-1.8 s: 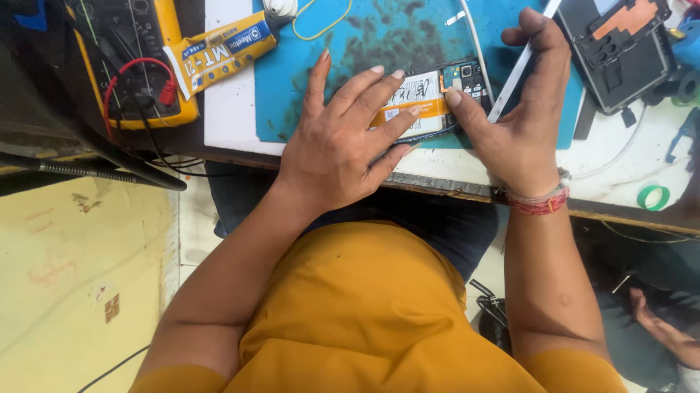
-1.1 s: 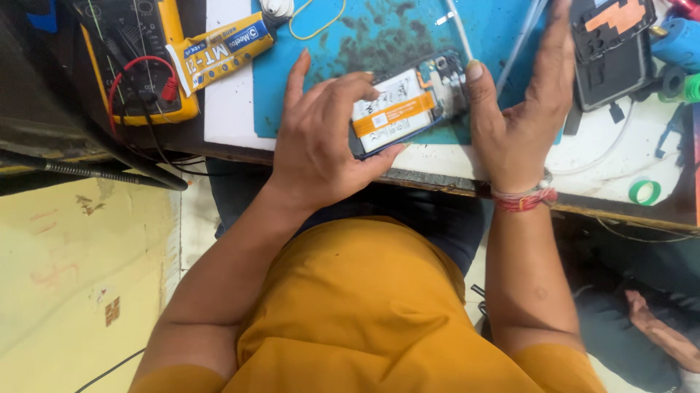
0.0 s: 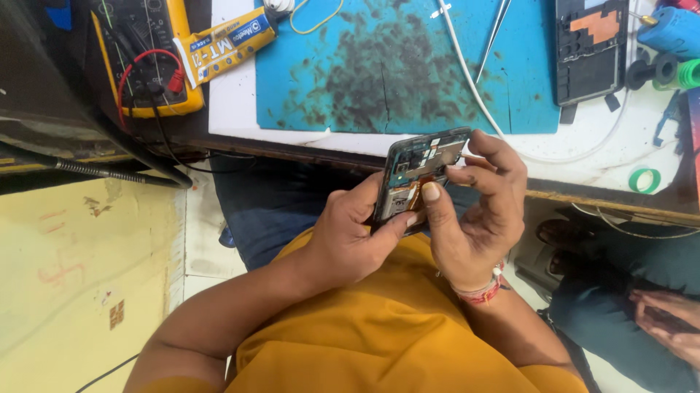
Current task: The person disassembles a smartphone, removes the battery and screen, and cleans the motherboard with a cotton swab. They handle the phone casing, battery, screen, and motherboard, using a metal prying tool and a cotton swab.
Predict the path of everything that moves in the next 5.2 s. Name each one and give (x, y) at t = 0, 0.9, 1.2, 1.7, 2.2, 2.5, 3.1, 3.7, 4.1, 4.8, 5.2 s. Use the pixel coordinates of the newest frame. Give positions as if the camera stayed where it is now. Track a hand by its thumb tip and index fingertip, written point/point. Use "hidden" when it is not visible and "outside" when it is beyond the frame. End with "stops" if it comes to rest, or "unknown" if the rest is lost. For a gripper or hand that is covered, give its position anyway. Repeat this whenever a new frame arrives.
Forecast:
opened smartphone with exposed battery: (416, 183) (436, 195) (439, 204) (439, 209) (433, 206) (420, 200) (419, 200) (412, 210) (414, 207) (411, 211) (425, 198)
left hand: (410, 216)/(420, 180) (418, 218)/(426, 184) (401, 224)/(426, 186) (392, 222)/(427, 187) (412, 231)/(421, 194) (415, 231)/(425, 195) (415, 234)/(424, 201) (412, 228)/(416, 200) (415, 225)/(421, 193) (413, 227)/(422, 206) (420, 220)/(424, 194)
right hand: (432, 185)/(454, 175) (433, 202)/(454, 200) (437, 209)/(455, 205) (433, 212)/(453, 208) (439, 208)/(499, 181) (435, 191)/(463, 129) (431, 184)/(456, 132) (421, 188)/(457, 132) (430, 184)/(446, 136) (419, 198)/(452, 161) (435, 219)/(480, 218)

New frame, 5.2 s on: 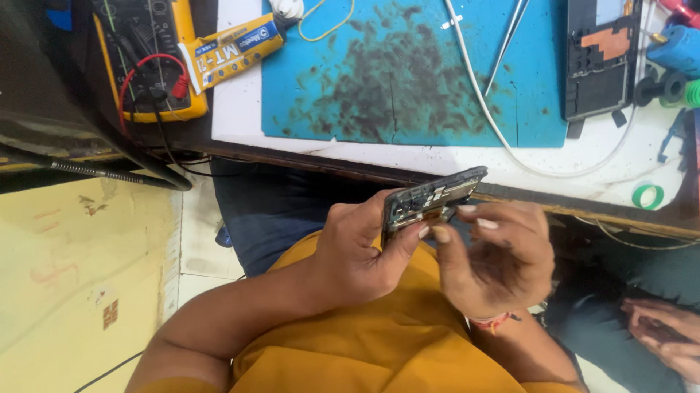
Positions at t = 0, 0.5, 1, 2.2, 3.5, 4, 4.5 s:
opened smartphone with exposed battery: (430, 203) (438, 215) (443, 232) (446, 238) (426, 219) (422, 225) (420, 230)
left hand: (424, 225)/(429, 199) (426, 232)/(432, 200) (418, 233)/(440, 206) (426, 243)/(442, 211) (411, 232)/(431, 212) (410, 225)/(433, 213) (415, 228)/(425, 229)
right hand: (439, 224)/(486, 225) (436, 230)/(491, 241) (441, 243)/(494, 256) (445, 248)/(495, 261) (439, 218)/(488, 185) (439, 216)/(485, 174) (436, 212)/(458, 172)

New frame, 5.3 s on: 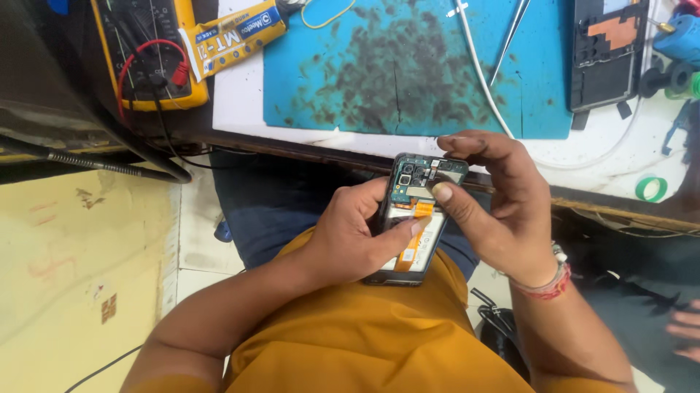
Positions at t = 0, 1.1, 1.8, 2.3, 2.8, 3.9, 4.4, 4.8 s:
opened smartphone with exposed battery: (416, 217) (418, 214) (384, 112) (404, 111) (406, 110) (392, 110) (409, 111) (410, 115)
metal tweezers: (510, 32) (510, 32) (510, 32) (510, 32) (510, 32) (510, 32) (510, 32) (564, 32)
left hand: (418, 225)/(427, 205) (421, 222)/(425, 204) (383, 133)/(377, 105) (371, 168)/(381, 124) (396, 186)/(378, 127) (380, 147)/(369, 91) (392, 152)/(366, 88) (391, 155)/(368, 85)
right hand: (437, 191)/(458, 145) (422, 190)/(451, 139) (505, 96)/(513, 87) (600, 93)/(609, 41) (588, 68)/(576, 41) (369, 156)/(395, 69) (496, 65)/(529, 54) (606, 30)/(592, 29)

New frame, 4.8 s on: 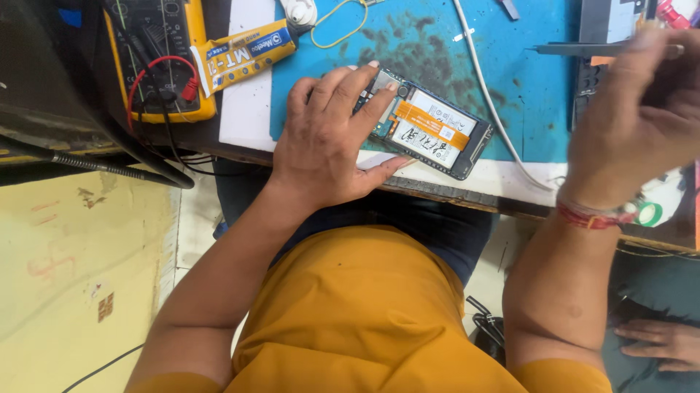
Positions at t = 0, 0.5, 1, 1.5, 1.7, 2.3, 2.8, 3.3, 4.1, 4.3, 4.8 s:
opened smartphone with exposed battery: (427, 123) (414, 134) (410, 132) (411, 129) (412, 128) (411, 127) (410, 127) (412, 131) (422, 136) (424, 138) (410, 134)
metal tweezers: (602, 49) (474, 109) (474, 112) (473, 109) (473, 108) (471, 106) (483, 110) (491, 112) (550, 75) (533, 83) (533, 83)
black motherboard cover with copper patch: (596, 72) (596, 72) (596, 72) (596, 72) (596, 72) (596, 72) (596, 72) (596, 72) (596, 72) (596, 72) (609, 89)
left hand: (403, 162)/(387, 89) (409, 160)/(389, 98) (411, 157)/(392, 98) (411, 156)/(397, 94) (411, 153)/(397, 92) (408, 151)/(398, 91) (407, 147)/(400, 85) (399, 150)/(394, 90) (400, 149)/(395, 90) (398, 151)/(392, 90) (369, 111)/(341, 55)
right hand: (632, 53)/(616, 52) (437, 110)/(442, 90) (433, 108)/(439, 95) (435, 105)/(438, 91) (435, 106)/(439, 92) (436, 102)/(439, 91) (439, 98)/(443, 92) (439, 96)/(441, 93) (517, 79)/(528, 113) (573, 85)/(585, 86) (560, 100)/(615, 91)

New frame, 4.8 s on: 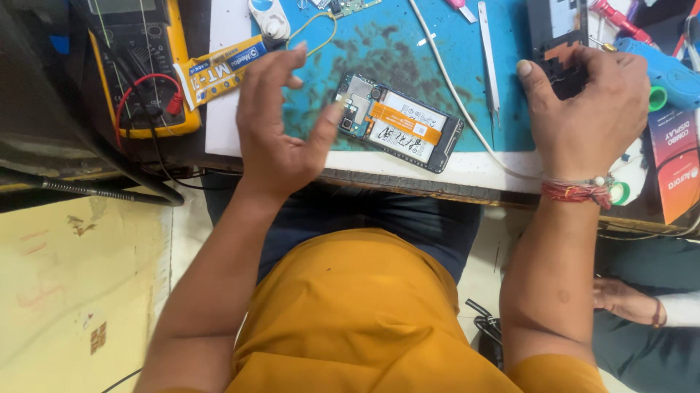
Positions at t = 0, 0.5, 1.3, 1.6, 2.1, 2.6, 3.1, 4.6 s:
opened smartphone with exposed battery: (396, 122) (396, 122) (396, 122) (396, 122) (396, 122) (361, 109) (401, 112) (396, 133)
black motherboard cover with copper patch: (561, 61) (549, 46) (353, 106) (347, 106) (349, 105) (353, 98) (372, 97) hidden
dark gray phone back cover: (556, 24) (556, 24) (556, 24) (556, 24) (556, 24) (556, 24) (556, 24) (534, 35)
left hand: (340, 107)/(305, 55) (327, 108)/(314, 69) (305, 92)/(294, 64) (308, 92)/(292, 64) (316, 93)/(298, 64) (353, 131)/(346, 96) (391, 182)/(372, 88) (392, 199)/(375, 80)
right hand: (525, 80)/(575, 66) (533, 71)/(577, 36) (339, 142)/(362, 77) (362, 146)/(355, 77) (335, 138)/(362, 76) (361, 129)/(376, 74) (370, 138)/(381, 93) (539, 84)/(573, 43)

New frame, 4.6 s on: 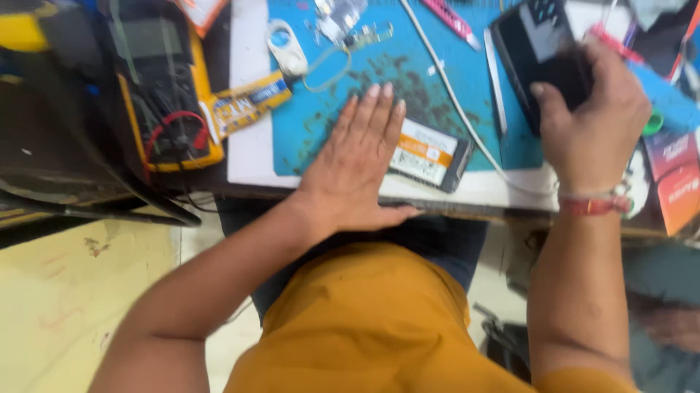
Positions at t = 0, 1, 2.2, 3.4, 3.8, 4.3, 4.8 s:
opened smartphone with exposed battery: (416, 150) hidden (383, 132) (398, 141) (403, 160) (411, 161) (417, 152)
dark gray phone back cover: (541, 60) (400, 119) (432, 172) (397, 138) (406, 155) (415, 155) (422, 144)
left hand: (412, 212)/(395, 102) (391, 109)/(403, 91) (422, 160)/(418, 136) (372, 184)/(363, 127) (379, 189)/(382, 142) (378, 165)/(398, 141) (381, 160)/(398, 119)
right hand: (550, 101)/(580, 63) (447, 137)/(448, 112) (460, 185)/(441, 153) (392, 194)/(404, 130) (437, 206)/(429, 172) (447, 170)/(442, 153) (453, 160)/(452, 148)

